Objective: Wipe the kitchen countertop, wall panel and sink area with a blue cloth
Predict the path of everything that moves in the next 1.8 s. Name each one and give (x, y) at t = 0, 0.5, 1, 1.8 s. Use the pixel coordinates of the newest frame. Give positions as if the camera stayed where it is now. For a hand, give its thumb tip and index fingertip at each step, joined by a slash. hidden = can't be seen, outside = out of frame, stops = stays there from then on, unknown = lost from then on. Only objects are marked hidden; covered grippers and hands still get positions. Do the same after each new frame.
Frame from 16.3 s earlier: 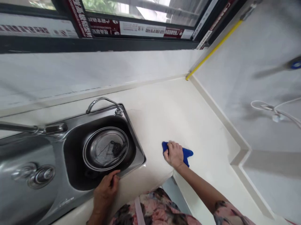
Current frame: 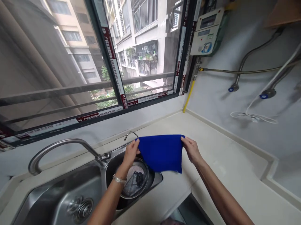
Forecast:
blue cloth: (161, 152) (171, 167) stops
left hand: (140, 139)/(139, 146) (160, 173)/(155, 180) (160, 174)/(158, 179) (156, 180)/(154, 186)
right hand: (180, 137)/(178, 141) (189, 170)/(189, 177) (187, 172)/(186, 174) (193, 173)/(197, 181)

